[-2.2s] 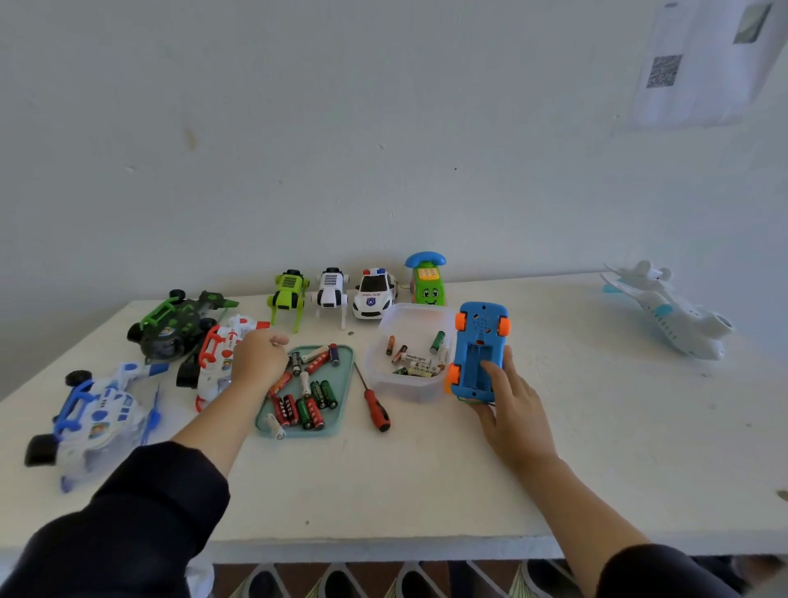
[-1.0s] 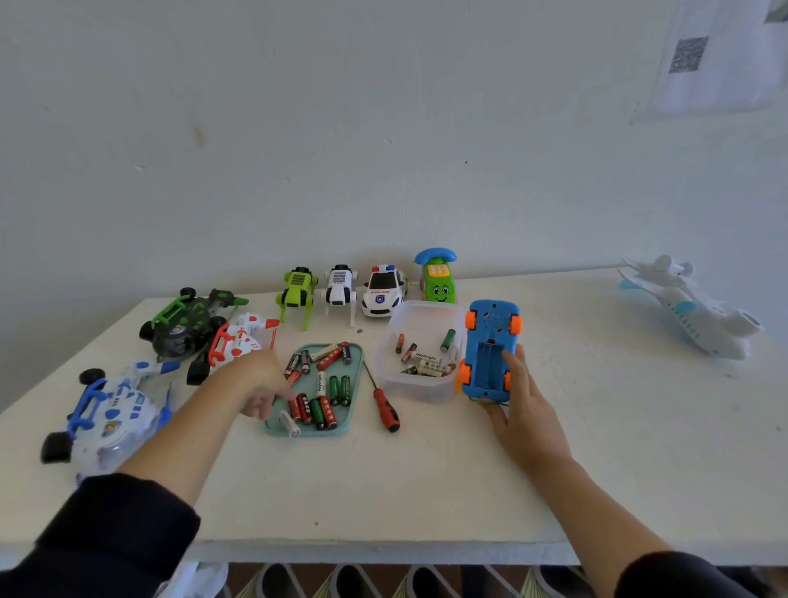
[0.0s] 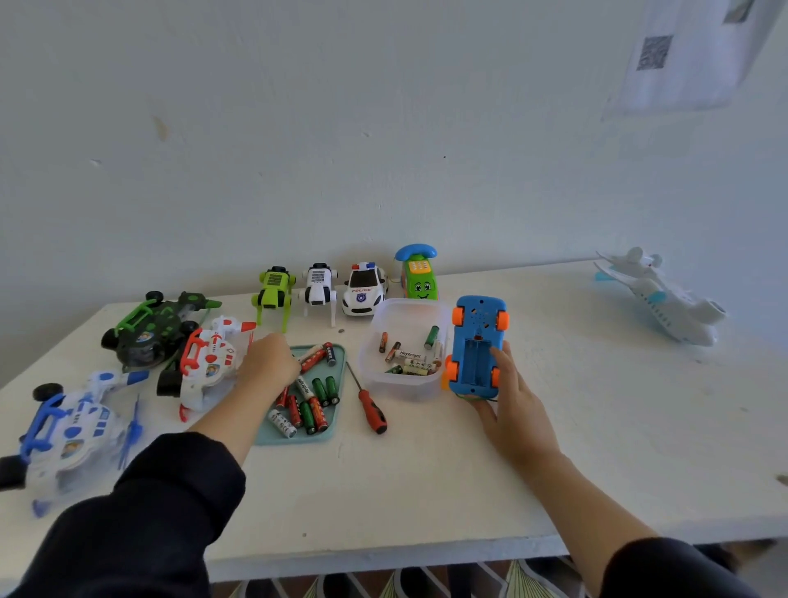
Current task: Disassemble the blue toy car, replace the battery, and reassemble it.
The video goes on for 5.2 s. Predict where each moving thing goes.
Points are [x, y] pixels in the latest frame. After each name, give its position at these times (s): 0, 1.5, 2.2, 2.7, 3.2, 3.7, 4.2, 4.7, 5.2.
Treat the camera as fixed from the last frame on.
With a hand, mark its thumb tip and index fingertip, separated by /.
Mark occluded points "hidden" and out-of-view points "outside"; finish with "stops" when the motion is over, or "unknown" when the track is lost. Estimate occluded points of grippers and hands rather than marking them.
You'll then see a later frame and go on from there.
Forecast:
blue and yellow toy phone car: [477, 346] [474, 340] [473, 347] [473, 347] [473, 343] [488, 341] [498, 342] stops
black AA battery: hidden hidden [475, 362] [476, 362] [474, 363] [488, 355] [498, 357] stops
black AA battery: hidden hidden hidden [404, 337] [469, 364] [480, 350] [490, 353] [499, 350] [498, 352]
left hand: [284, 361]/[280, 356] [478, 359]/[474, 344] [263, 366]/[266, 370] [426, 326]/[424, 333] [466, 396]/[462, 392] [486, 361]/[473, 342] [480, 346]/[473, 347] [439, 363]/[444, 347] [442, 364]/[438, 366]
right hand: [469, 396]/[488, 350] [469, 394]/[486, 341] [463, 396]/[487, 345] [466, 395]/[488, 344] [476, 391]/[490, 341] [474, 399]/[495, 366] [476, 389]/[499, 335] [478, 383]/[508, 333] [493, 378]/[506, 334]

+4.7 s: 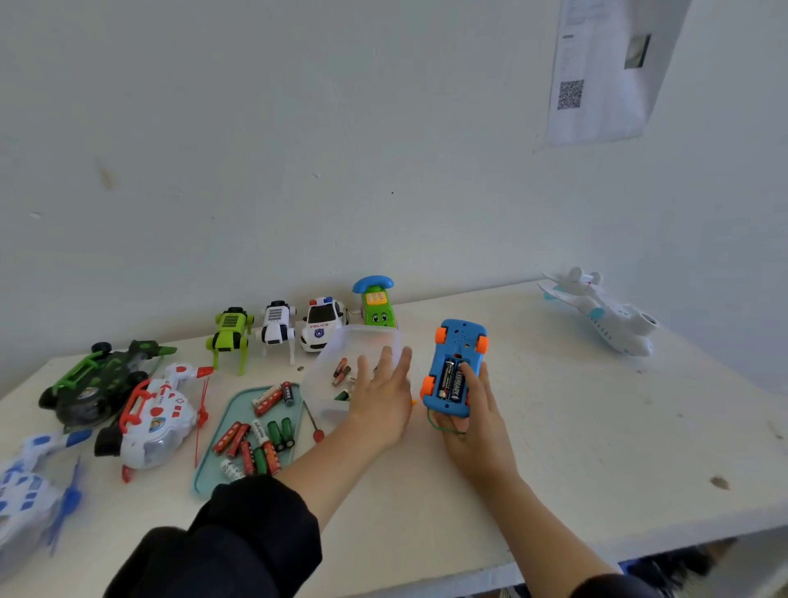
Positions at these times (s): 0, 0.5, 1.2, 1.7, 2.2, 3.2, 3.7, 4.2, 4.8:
blue and yellow toy phone car: [454, 366] [450, 368] [444, 370] [433, 373] [431, 375] [427, 377] [434, 373] [461, 380] [468, 333]
yellow battery cover: hidden hidden [411, 353] [430, 383] [429, 384] [427, 391] [433, 391] hidden hidden
left hand: [394, 394]/[400, 377] [397, 396]/[395, 397] [402, 355]/[406, 353] [420, 371]/[429, 348] [423, 368]/[436, 351] [423, 373]/[424, 340] [433, 377]/[444, 350] [427, 424]/[430, 348] [475, 364]/[442, 345]
right hand: [431, 413]/[456, 361] [441, 407]/[452, 362] [431, 410]/[446, 363] [424, 415]/[455, 361] [424, 414]/[454, 360] [426, 428]/[447, 367] [424, 416]/[436, 368] [511, 360]/[476, 379] [539, 368]/[570, 356]

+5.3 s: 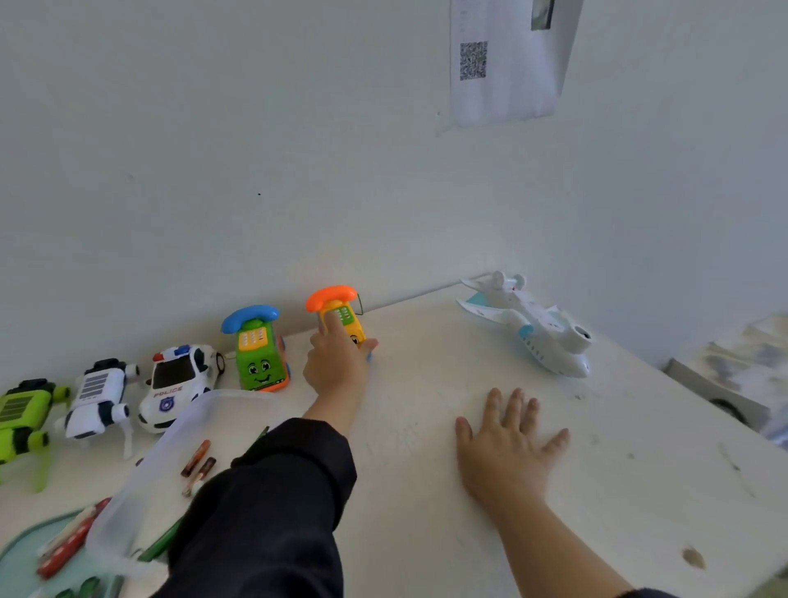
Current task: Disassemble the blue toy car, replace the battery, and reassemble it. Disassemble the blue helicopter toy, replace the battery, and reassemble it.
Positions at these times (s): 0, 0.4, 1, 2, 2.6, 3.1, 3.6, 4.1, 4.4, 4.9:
blue and white toy helicopter: outside outside outside outside outside [360, 518] [324, 539] [339, 495] [348, 475] [337, 477]
small black wheel piece: hidden hidden hidden hidden hidden [337, 554] [327, 589] [359, 540] [365, 519] [357, 522]
black battery cover: hidden hidden hidden hidden hidden [317, 483] [307, 517] [334, 464] [343, 448] [331, 455]
left hand: [373, 338]/[333, 325] [366, 345]/[317, 307] [297, 488]/[275, 412] outside outside [273, 493]/[303, 504] [276, 464]/[287, 465] [269, 526]/[277, 484] outside outside
right hand: [468, 413]/[501, 383] [468, 414]/[501, 383] [450, 444]/[475, 409] [311, 526]/[336, 480] [290, 465]/[268, 468] [376, 484]/[340, 497] outside/[341, 496] [307, 595]/[364, 477] [338, 547]/[373, 470] [332, 541]/[364, 455]

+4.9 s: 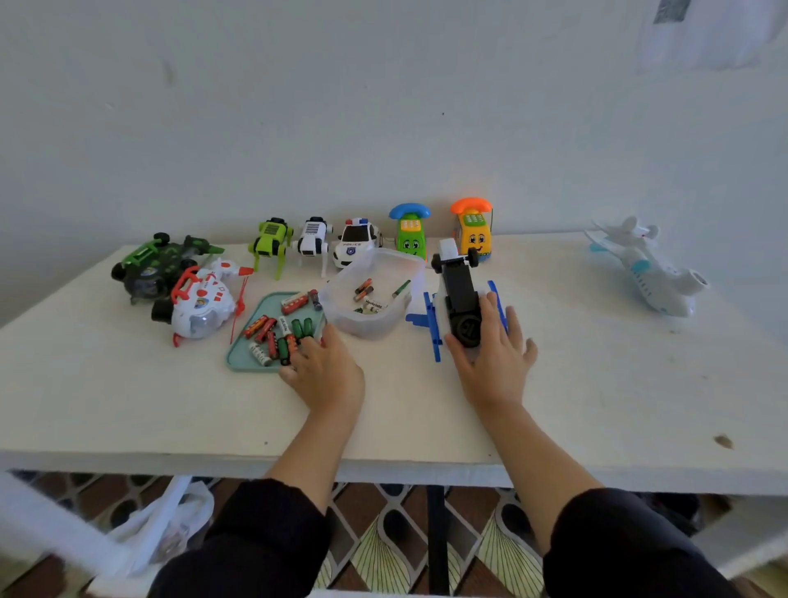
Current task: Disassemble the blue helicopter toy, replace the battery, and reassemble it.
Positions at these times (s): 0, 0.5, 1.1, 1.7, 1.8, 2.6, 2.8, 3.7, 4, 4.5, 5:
red-handled screwdriver: [334, 303] [347, 264] [373, 228] [446, 301] [451, 290] [447, 234] [447, 231] [441, 248] [386, 198] [412, 212] [415, 216]
blue and white toy helicopter: [461, 303] [454, 311] [460, 344] [470, 342] [475, 334] [492, 276] [500, 266] [487, 299] [483, 304] [491, 307] [490, 306]
small black wheel piece: [468, 329] [478, 338] [506, 318] [532, 298] [549, 305] [531, 257] [539, 247] hidden hidden [528, 299] [529, 297]
black battery cover: [459, 290] [451, 301] [454, 339] [465, 339] [468, 330] [483, 269] [492, 258] [482, 290] [473, 284] stops
left hand: [331, 361]/[325, 333] [337, 240]/[331, 234] [383, 216]/[362, 198] [455, 365]/[460, 319] [459, 346]/[464, 307] [489, 281]/[478, 248] [498, 275]/[482, 244] [482, 283]/[487, 263] [391, 194]/[355, 129] [420, 204]/[393, 164] [427, 206]/[400, 169]
right hand: [450, 333]/[483, 293] [467, 338]/[471, 308] [495, 284]/[477, 274] [531, 302]/[520, 279] [541, 312]/[544, 281] [518, 266]/[514, 240] [545, 231]/[527, 219] [481, 295]/[471, 254] [472, 284]/[470, 274] stops

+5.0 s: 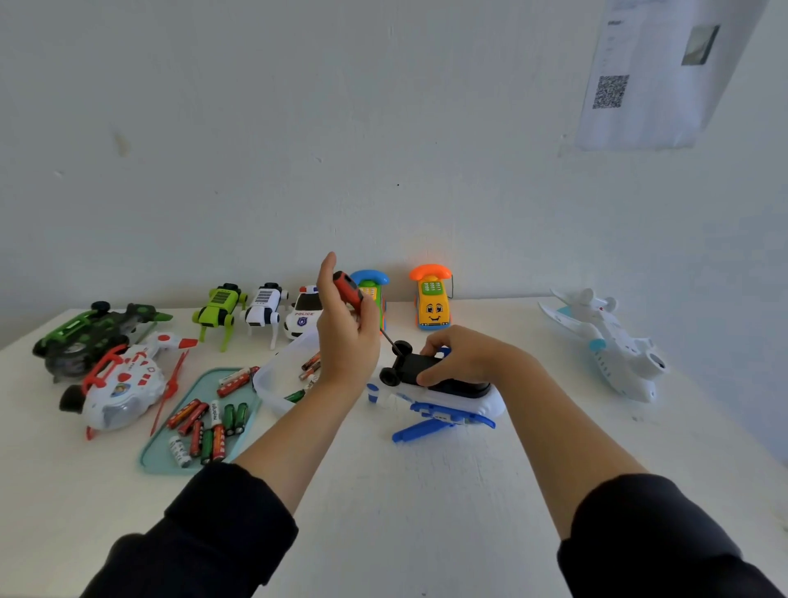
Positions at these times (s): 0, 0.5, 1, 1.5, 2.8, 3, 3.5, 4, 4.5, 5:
red-handled screwdriver: [355, 298] [406, 287] [405, 284] [407, 288] [406, 280] [416, 280] [408, 279] [402, 287] stops
left hand: [362, 293]/[332, 254] [420, 279]/[416, 251] [408, 257]/[409, 241] [403, 264]/[423, 254] [413, 264]/[415, 222] [435, 256]/[422, 245] [426, 258]/[418, 238] [429, 268]/[404, 270] [437, 268]/[421, 242] [420, 267]/[424, 235]

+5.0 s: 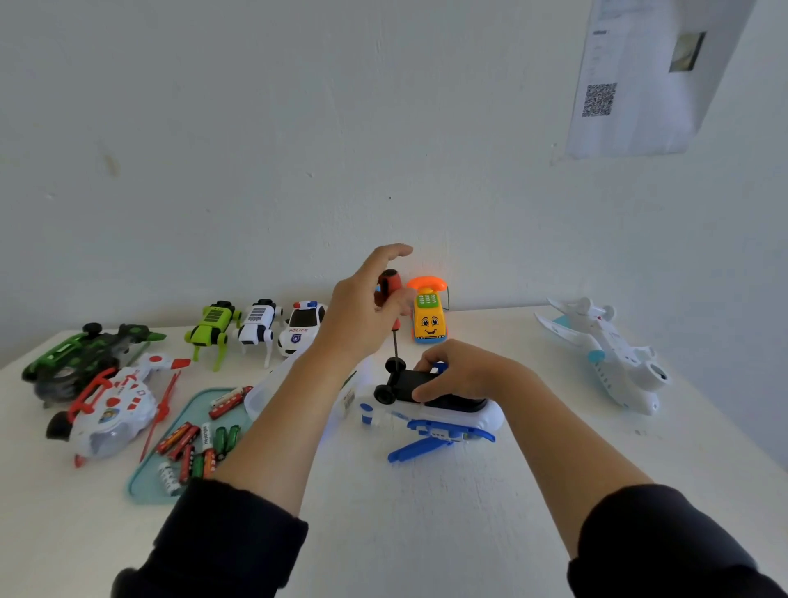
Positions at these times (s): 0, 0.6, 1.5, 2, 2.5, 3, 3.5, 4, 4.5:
red-handled screwdriver: [392, 303] [390, 302] [367, 320] [321, 356] [338, 334] [363, 327] [371, 329] [368, 341] [362, 321]
small black wheel piece: [472, 403] [472, 403] [471, 407] [471, 410] [466, 376] [469, 421] [458, 426] [456, 426] [451, 427]
black battery cover: [416, 383] [417, 383] [414, 389] [416, 388] [447, 349] hidden hidden hidden hidden
left hand: [410, 284]/[412, 251] [422, 291]/[409, 269] [380, 311]/[365, 303] [315, 338]/[308, 339] [350, 317]/[332, 317] [379, 314]/[358, 309] [389, 318]/[373, 309] [384, 328]/[368, 318] [366, 308]/[360, 304]
right hand: [410, 393]/[413, 381] [411, 392]/[413, 380] [409, 403]/[413, 385] [408, 398]/[410, 378] [439, 382]/[437, 365] [440, 420]/[458, 387] [420, 444]/[454, 380] stops

